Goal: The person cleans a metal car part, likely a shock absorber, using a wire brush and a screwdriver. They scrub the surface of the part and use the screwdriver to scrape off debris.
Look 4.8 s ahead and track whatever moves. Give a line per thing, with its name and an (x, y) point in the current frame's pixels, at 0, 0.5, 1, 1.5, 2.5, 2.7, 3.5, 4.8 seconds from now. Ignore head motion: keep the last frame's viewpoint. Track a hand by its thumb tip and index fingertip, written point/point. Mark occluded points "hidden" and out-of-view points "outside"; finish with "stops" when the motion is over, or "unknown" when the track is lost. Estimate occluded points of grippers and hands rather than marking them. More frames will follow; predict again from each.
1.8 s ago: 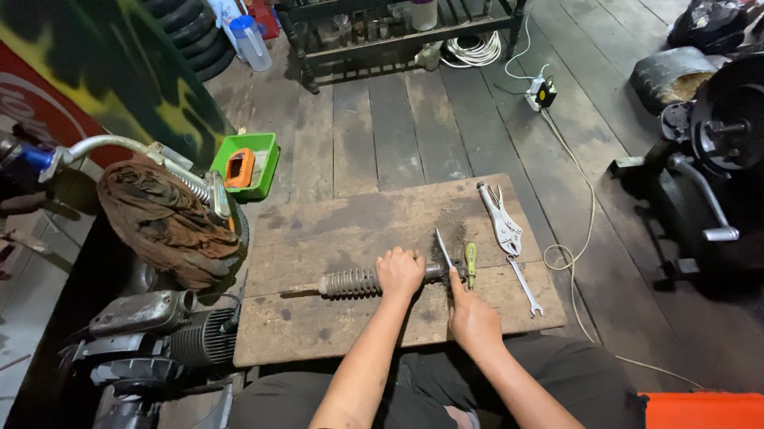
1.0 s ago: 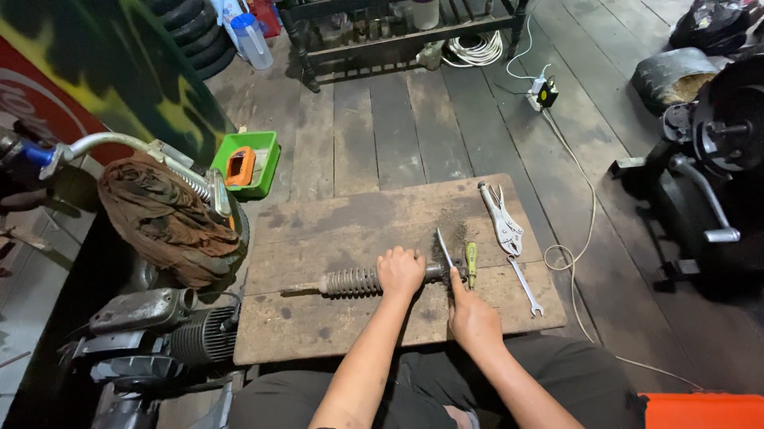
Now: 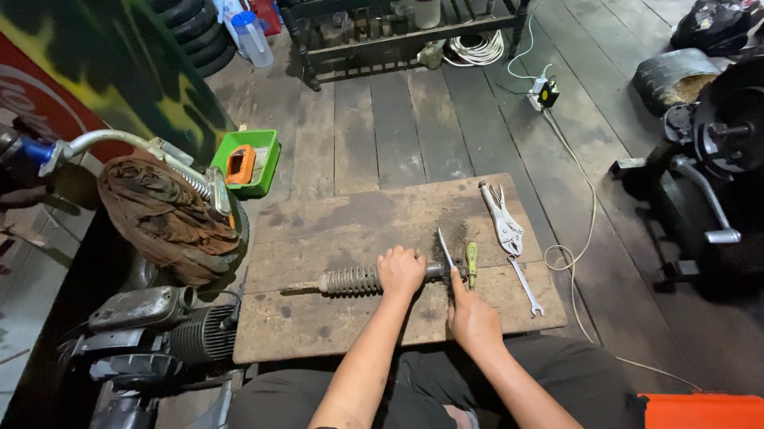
wire brush: (450, 259) (450, 259) (450, 259) (450, 259) (450, 258) (450, 259) (449, 258) (457, 278)
right hand: (456, 309)/(455, 269) (455, 309)/(455, 269) (455, 308)/(455, 269) (452, 308)/(455, 268) (452, 309)/(454, 269) (453, 309)/(454, 269) (452, 312)/(455, 269) (476, 329)/(464, 287)

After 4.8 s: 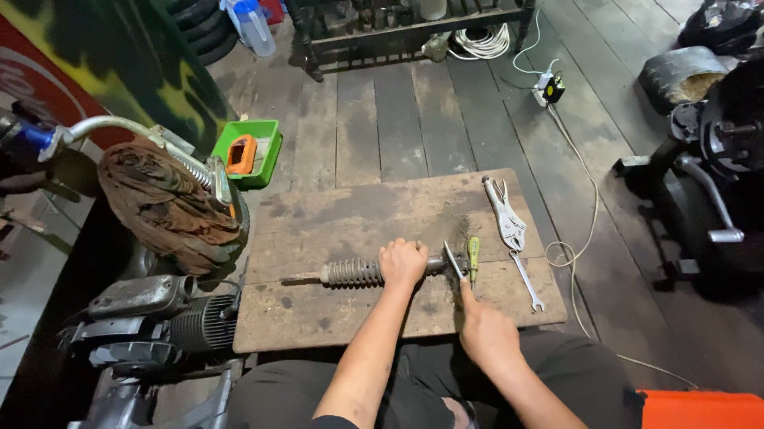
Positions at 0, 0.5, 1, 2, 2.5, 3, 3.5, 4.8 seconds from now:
coil spring shock absorber: (372, 272) (372, 272) (373, 272) (373, 275) (375, 280) (375, 287) (371, 290) (371, 292)
wire brush: (458, 272) (456, 266) (466, 265) (463, 278) (473, 289) (462, 297) stops
left hand: (420, 242)/(413, 253) (420, 245)/(416, 253) (421, 246)/(416, 253) (430, 256)/(416, 258) (435, 260)/(419, 264) (433, 265)/(418, 269) stops
right hand: (476, 322)/(465, 281) (470, 306)/(462, 277) (477, 302)/(472, 276) (482, 328)/(469, 291) (487, 338)/(479, 299) (476, 347)/(468, 305) (467, 335)/(463, 300) (474, 338)/(468, 299)

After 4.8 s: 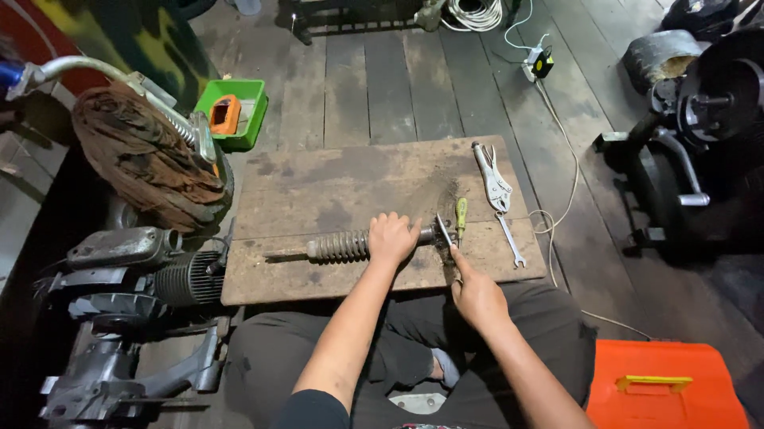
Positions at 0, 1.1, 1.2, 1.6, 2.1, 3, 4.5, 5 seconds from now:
wire brush: (449, 242) (444, 238) (442, 236) (440, 236) (423, 213) (428, 191) (439, 194) (444, 217)
right hand: (460, 282)/(456, 247) (446, 274)/(446, 246) (445, 274)/(446, 246) (444, 271)/(443, 242) (425, 246)/(424, 221) (425, 221)/(428, 198) (438, 221)/(439, 199) (446, 248)/(447, 224)

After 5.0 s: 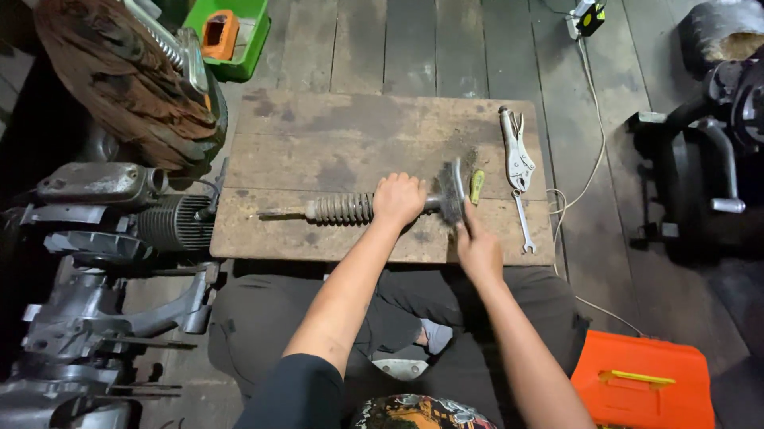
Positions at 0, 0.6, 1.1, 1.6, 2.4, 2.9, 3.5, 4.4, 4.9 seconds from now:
wire brush: (461, 194) (460, 177) (456, 175) (452, 167) (454, 188) (453, 184) (469, 160) stops
right hand: (458, 228)/(463, 202) (453, 208)/(461, 182) (452, 213)/(455, 180) (448, 205)/(452, 174) (449, 225)/(454, 194) (449, 222)/(453, 191) (461, 196)/(469, 166) (458, 189)/(465, 163) (457, 198)/(462, 171)

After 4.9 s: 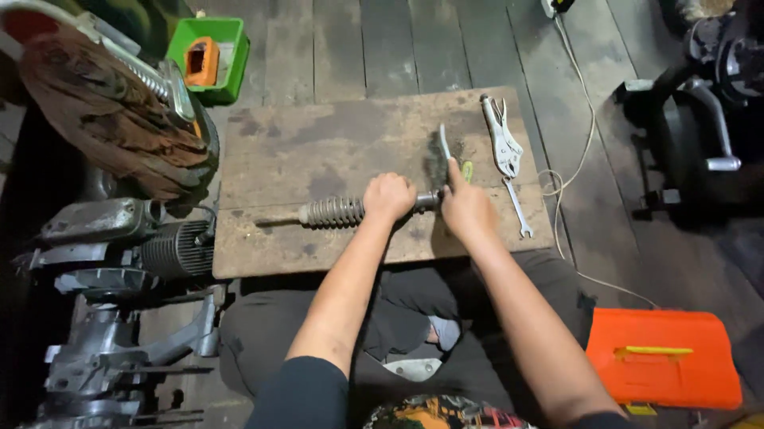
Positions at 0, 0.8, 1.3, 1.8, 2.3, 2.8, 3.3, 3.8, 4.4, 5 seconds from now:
wire brush: (448, 155) (438, 169) (441, 171) (445, 186) (443, 179) (440, 174) (438, 173) (442, 183) (441, 175) (442, 181)
right hand: (444, 191)/(446, 163) (441, 204)/(441, 177) (444, 207)/(445, 178) (455, 224)/(450, 196) (447, 219)/(447, 187) (442, 211)/(444, 184) (442, 204)/(443, 180) (446, 219)/(445, 193) (445, 211)/(443, 183) (448, 212)/(447, 186)

